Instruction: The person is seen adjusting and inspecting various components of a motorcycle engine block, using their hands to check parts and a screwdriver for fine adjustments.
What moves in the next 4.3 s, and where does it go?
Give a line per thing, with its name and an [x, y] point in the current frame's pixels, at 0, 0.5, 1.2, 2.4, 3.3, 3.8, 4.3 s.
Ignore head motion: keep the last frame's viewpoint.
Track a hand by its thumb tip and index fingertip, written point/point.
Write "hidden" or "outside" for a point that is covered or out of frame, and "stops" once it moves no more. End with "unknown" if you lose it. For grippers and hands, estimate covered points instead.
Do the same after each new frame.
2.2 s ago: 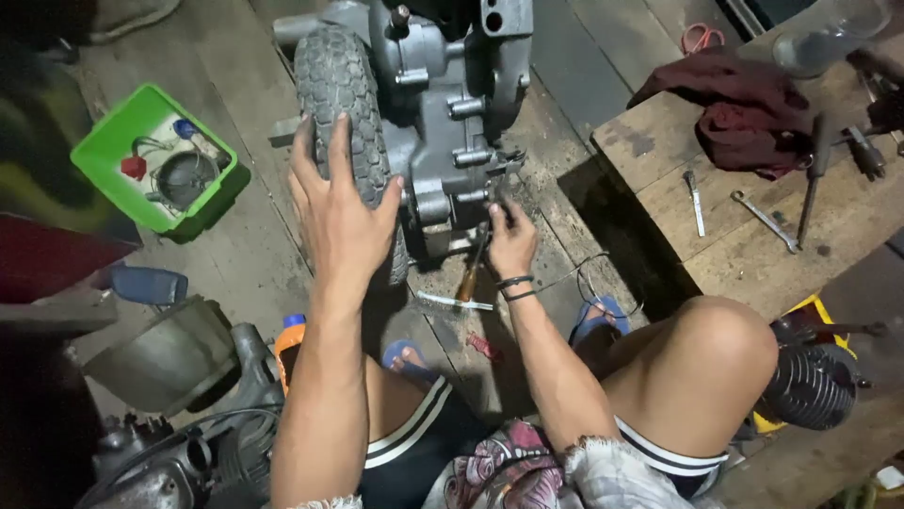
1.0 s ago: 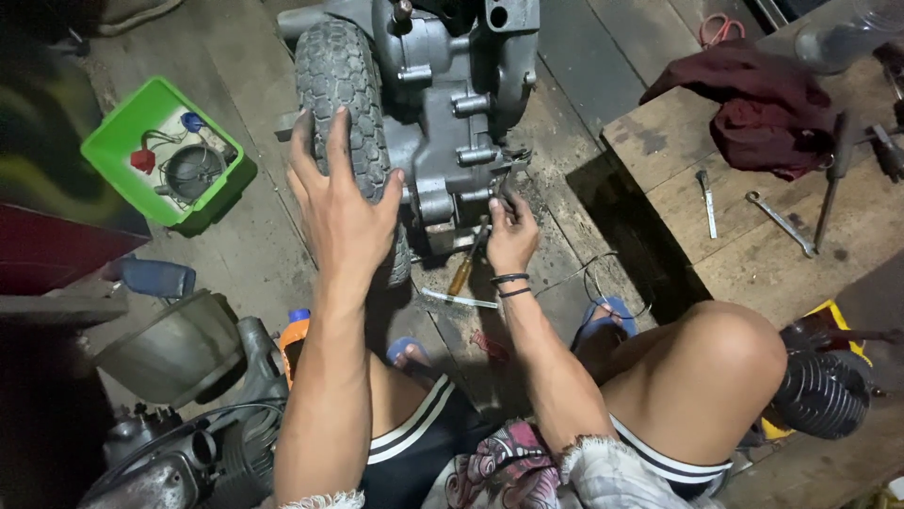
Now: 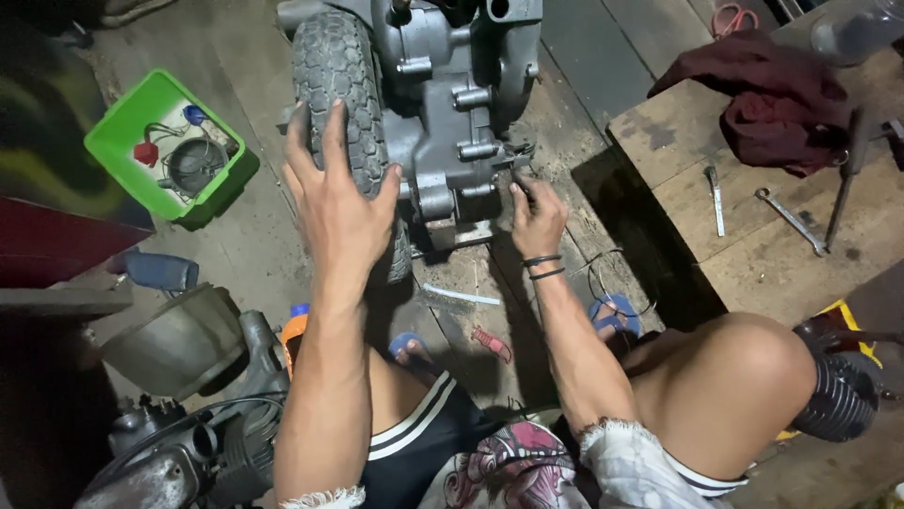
screwdriver with amber handle: [488, 247] [502, 238] hidden [479, 268] hidden hidden hidden

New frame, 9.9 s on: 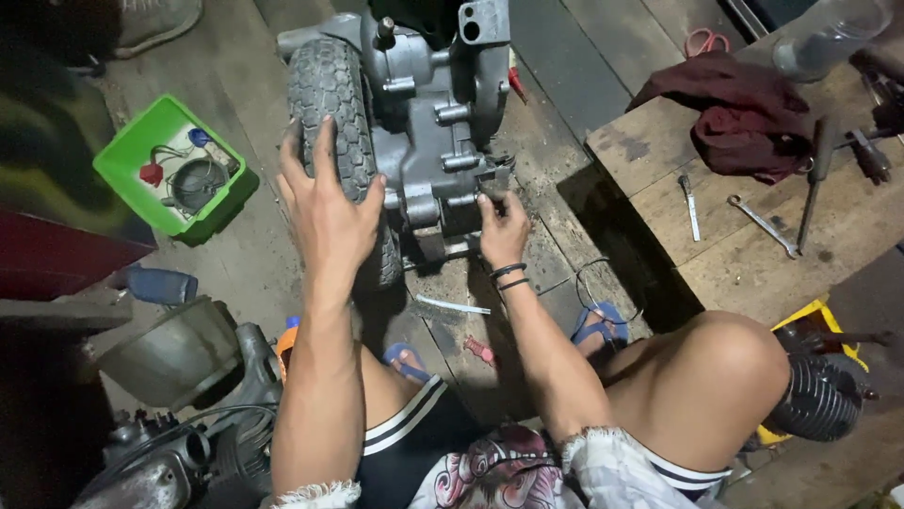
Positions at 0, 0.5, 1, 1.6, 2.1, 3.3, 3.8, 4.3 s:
screwdriver with amber handle: hidden hidden [490, 265] [495, 293] [472, 278] hidden hidden hidden
left hand: [379, 182]/[326, 118] [377, 182]/[328, 120] [484, 230]/[477, 212] [472, 238]/[456, 247] [456, 241]/[461, 234] [488, 230]/[477, 201] [499, 220]/[489, 193] [489, 218]/[489, 196]
right hand: [483, 194]/[487, 198] [489, 209]/[484, 210] [489, 225]/[487, 223] [492, 221]/[496, 217] [499, 201]/[496, 202] [484, 199]/[484, 199] [487, 194]/[486, 195] [565, 226]/[561, 227]

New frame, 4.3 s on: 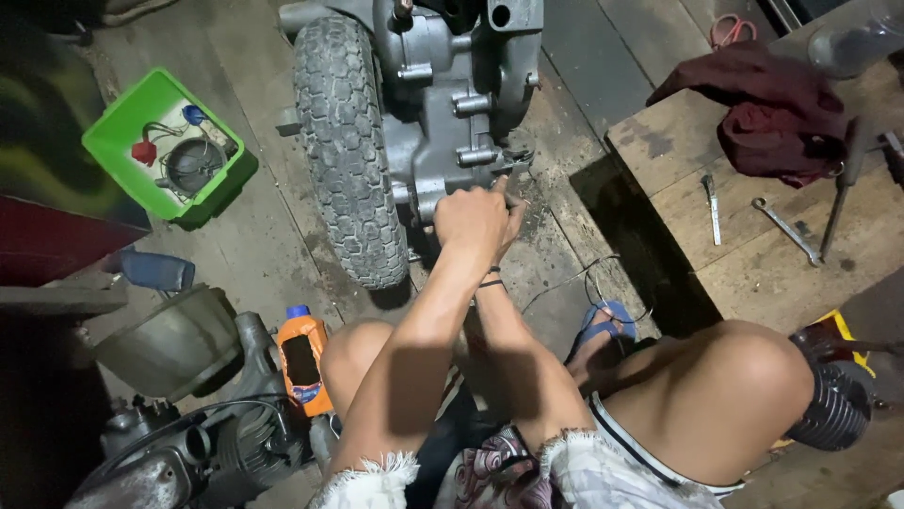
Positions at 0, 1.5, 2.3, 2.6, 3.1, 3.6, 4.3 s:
left hand: [501, 216]/[501, 192] [485, 215]/[485, 220] [481, 204]/[466, 205] [471, 204]/[465, 210] [471, 211]/[468, 218] [465, 211]/[464, 215] [500, 213]/[495, 208]
right hand: [581, 227]/[576, 228] [510, 199]/[509, 201] [508, 200]/[508, 202] [510, 196]/[510, 197] [507, 190]/[506, 193] [504, 190]/[504, 188] [505, 218]/[501, 217]

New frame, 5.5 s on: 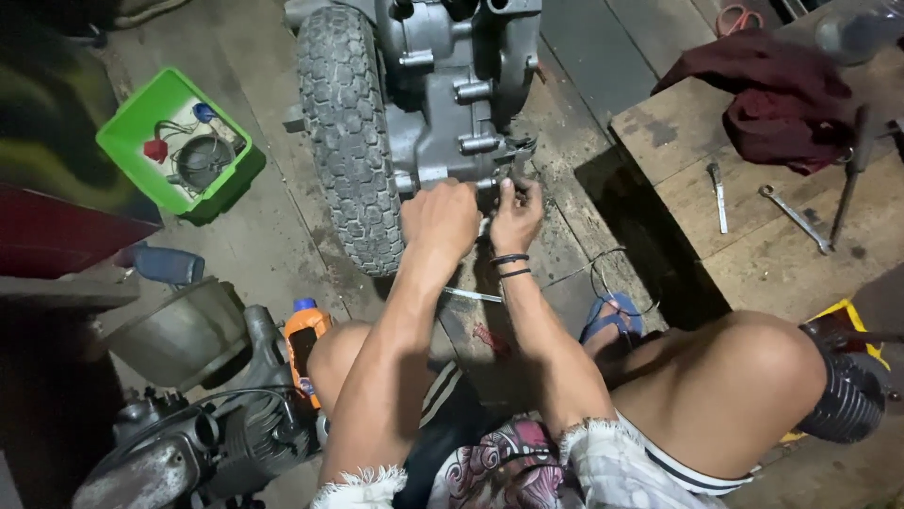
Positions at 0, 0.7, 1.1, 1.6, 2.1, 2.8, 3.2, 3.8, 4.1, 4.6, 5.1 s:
screwdriver with amber handle: [489, 260] hidden hidden [487, 259] hidden hidden hidden [617, 126] [601, 130] [609, 131] [603, 145]
left hand: [464, 213]/[466, 218] [467, 210]/[466, 220] [471, 212]/[466, 218] [471, 212]/[464, 214] [473, 216]/[472, 223] [489, 210]/[481, 210] [487, 212]/[480, 198] [490, 209]/[475, 209] [492, 201]/[477, 200] [495, 188]/[487, 183] [485, 195]/[480, 179]
right hand: [512, 181]/[514, 184] [513, 190]/[515, 192] [505, 184]/[510, 185] [505, 183]/[506, 184] [511, 180]/[516, 183] [505, 220]/[502, 217] [601, 119]/[601, 121] [613, 127]/[612, 123] [602, 135]/[601, 130] [607, 135]/[609, 126] [607, 153]/[616, 149]

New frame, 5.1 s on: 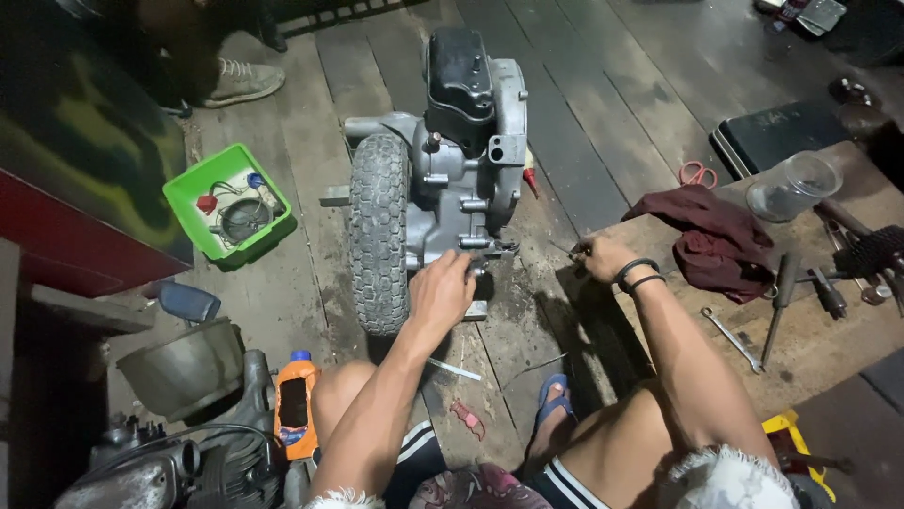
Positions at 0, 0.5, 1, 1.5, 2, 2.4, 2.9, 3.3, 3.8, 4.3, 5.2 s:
screwdriver with amber handle: [576, 254] [584, 249] [588, 249] [553, 248] [548, 252] [555, 255] [558, 256] [565, 255] [524, 300] [548, 260] [466, 222]
left hand: [474, 280]/[472, 267] [483, 283]/[470, 276] [508, 303]/[496, 247] [489, 308]/[485, 270] [489, 309]/[485, 272] [487, 308]/[484, 271] [492, 296]/[492, 271] [391, 236]/[375, 215] [480, 308]/[478, 306] [475, 306]/[448, 275] [463, 315]/[445, 286]
right hand: [579, 261]/[587, 259] [583, 251]/[581, 250] [590, 256]/[595, 256] [542, 255]/[540, 245] [529, 251]/[526, 253] [531, 259]/[528, 248] [527, 255]/[527, 246] [535, 264]/[545, 260] [511, 292]/[519, 286] [553, 264]/[555, 253] [470, 232]/[469, 222]

